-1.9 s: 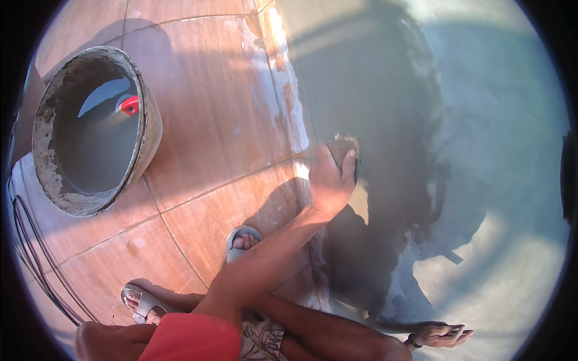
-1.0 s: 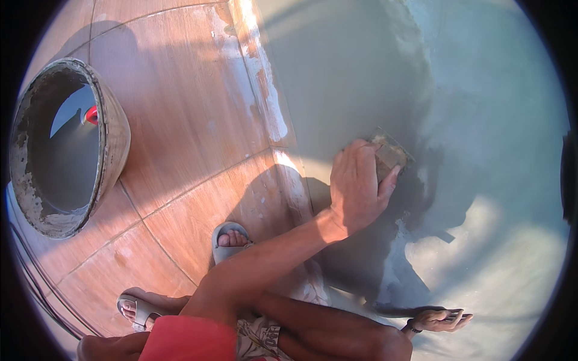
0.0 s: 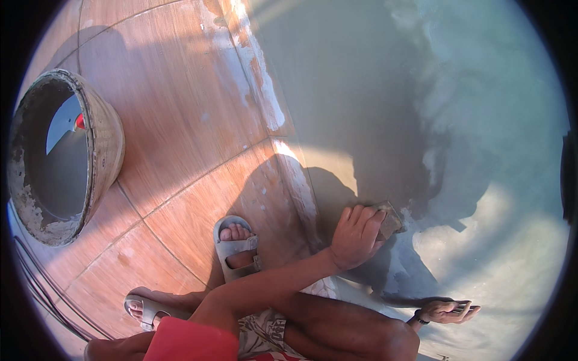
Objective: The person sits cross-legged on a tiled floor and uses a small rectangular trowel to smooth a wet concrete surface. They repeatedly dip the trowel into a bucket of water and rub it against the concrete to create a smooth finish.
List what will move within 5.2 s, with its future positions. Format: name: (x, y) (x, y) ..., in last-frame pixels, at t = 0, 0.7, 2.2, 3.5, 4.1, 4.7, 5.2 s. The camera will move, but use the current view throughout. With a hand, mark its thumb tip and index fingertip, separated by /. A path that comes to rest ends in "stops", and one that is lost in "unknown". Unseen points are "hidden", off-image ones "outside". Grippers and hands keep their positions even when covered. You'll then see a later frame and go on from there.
small rectangular wooden-handled trowel: (383, 222) (317, 93) (393, 1) (345, 141) (402, 177) (367, 251) (295, 154)
left hand: (381, 232)/(381, 212) (332, 85)/(311, 84) outside (361, 149)/(343, 123) (406, 191)/(400, 166) (358, 259)/(372, 246) (302, 147)/(279, 126)
right hand: (457, 304)/(472, 301) (456, 305)/(472, 300) (451, 315)/(468, 315) (454, 310)/(473, 305) (457, 305)/(471, 301) (462, 297)/(475, 290) (462, 299)/(474, 294)

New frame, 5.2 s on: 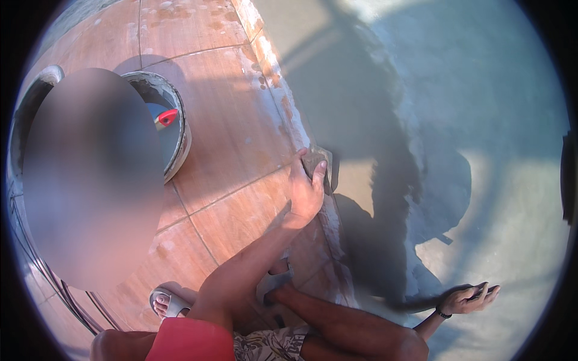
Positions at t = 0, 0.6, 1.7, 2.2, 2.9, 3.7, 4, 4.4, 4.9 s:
small rectangular wooden-handled trowel: (317, 170) (357, 214) (363, 176) (366, 156) (399, 113) (378, 61) (370, 23) (385, 60) (357, 156)
left hand: (322, 163)/(304, 149) (367, 216)/(354, 201) (372, 181)/(359, 163) (372, 157)/(360, 141) (408, 117)/(391, 95) (390, 65)/(368, 54) (380, 26)/(357, 18) (395, 74)/(374, 53) (364, 176)/(353, 132)
right hand: (480, 288)/(491, 282) (479, 291)/(491, 284) (481, 292)/(493, 288) (475, 295)/(490, 290) (472, 292)/(492, 288) (473, 295)/(491, 290) (473, 295)/(492, 289) (472, 301)/(490, 295) (475, 283)/(487, 281)

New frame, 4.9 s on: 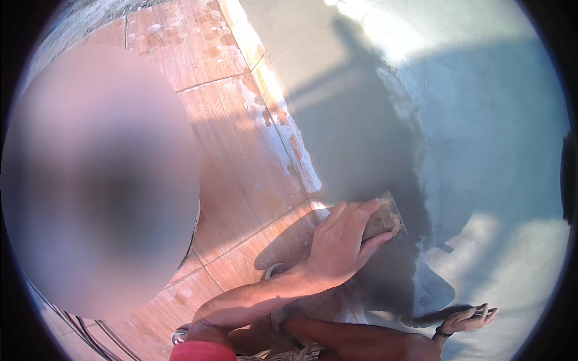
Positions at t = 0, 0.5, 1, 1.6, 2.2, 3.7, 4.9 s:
small rectangular wooden-handled trowel: (379, 221) (153, 164) (152, 207) (140, 199) (321, 102) (343, 75) (423, 186)
left hand: (384, 236)/(377, 200) (149, 178)/(157, 122) (146, 216)/(153, 193) (131, 219)/(129, 179) (320, 78)/(302, 78) (354, 72)/(333, 65) (429, 198)/(420, 174)
right hand: (478, 308)/(489, 306) (311, 278)/(303, 273) (306, 277)/(298, 271) (313, 275)/(305, 268) (332, 272)/(326, 265) (346, 271)/(341, 264) (342, 279)/(338, 272)

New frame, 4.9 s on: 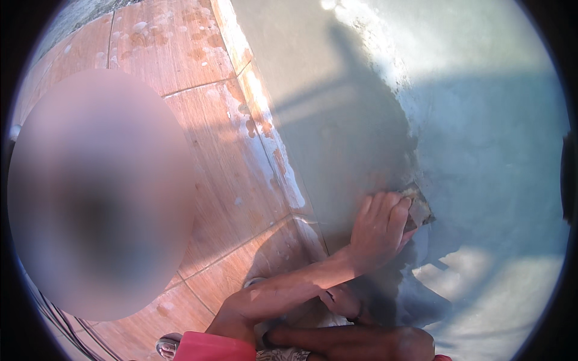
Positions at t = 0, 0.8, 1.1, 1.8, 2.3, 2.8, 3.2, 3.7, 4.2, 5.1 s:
small rectangular wooden-handled trowel: (409, 210) (389, 204) (394, 214) (402, 238) (375, 201) (365, 109) (369, 86) (303, 67) (376, 163) (344, 53)
left hand: (414, 222)/(407, 199) (397, 216)/(387, 189) (399, 222)/(396, 193) (401, 248)/(406, 225) (381, 207)/(369, 184) (377, 119)/(355, 96) (378, 96)/(356, 77) (304, 57)/(290, 62) (385, 169)/(370, 145) (352, 47)/(327, 48)

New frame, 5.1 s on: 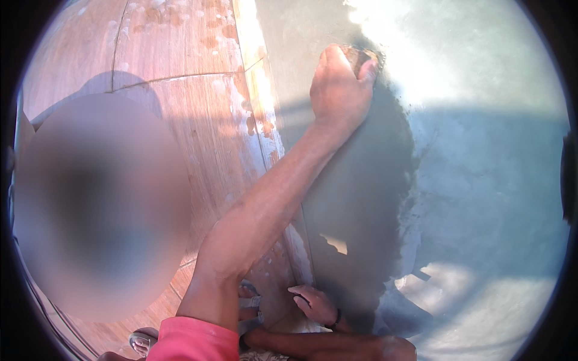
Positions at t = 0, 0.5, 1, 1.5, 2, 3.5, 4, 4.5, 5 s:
small rectangular wooden-handled trowel: (359, 69) (372, 107) (346, 38) (396, 121) (364, 97) (399, 123) (392, 248) (365, 239) (348, 90)
left hand: (368, 65)/(343, 61) (386, 119)/(364, 98) (358, 36)/(332, 35) (401, 123)/(379, 107) (381, 102)/(356, 86) (409, 131)/(389, 115) (394, 255)/(390, 237) (374, 245)/(364, 229) (364, 85)/(337, 74)
right hand: (296, 299)/(291, 290) (294, 300)/(288, 291) (299, 295)/(294, 285) (297, 296)/(291, 287) (296, 295)/(291, 285) (483, 353)/(498, 347) (496, 341)/(514, 332) stops

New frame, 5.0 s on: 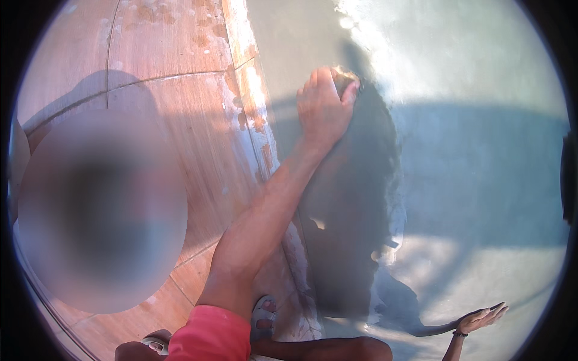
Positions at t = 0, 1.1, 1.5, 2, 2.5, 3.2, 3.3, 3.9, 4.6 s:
small rectangular wooden-handled trowel: (341, 89) (339, 84) (358, 134) (356, 133) (351, 270) (312, 227) (300, 219) (337, 248) (291, 158)
left hand: (355, 85)/(332, 75) (351, 80)/(329, 76) (378, 134)/(359, 122) (382, 143)/(363, 135) (359, 280)/(355, 269) (320, 228)/(306, 218) (307, 211)/(292, 204) (350, 245)/(336, 238) (304, 151)/(285, 149)
right hand: (490, 310)/(506, 303) (487, 311)/(503, 304) (487, 310)/(504, 303) (488, 309)/(504, 301) (398, 256)/(401, 236) (369, 132)/(376, 95) (372, 167)/(377, 131) (469, 309)/(485, 297) (471, 309)/(487, 296)

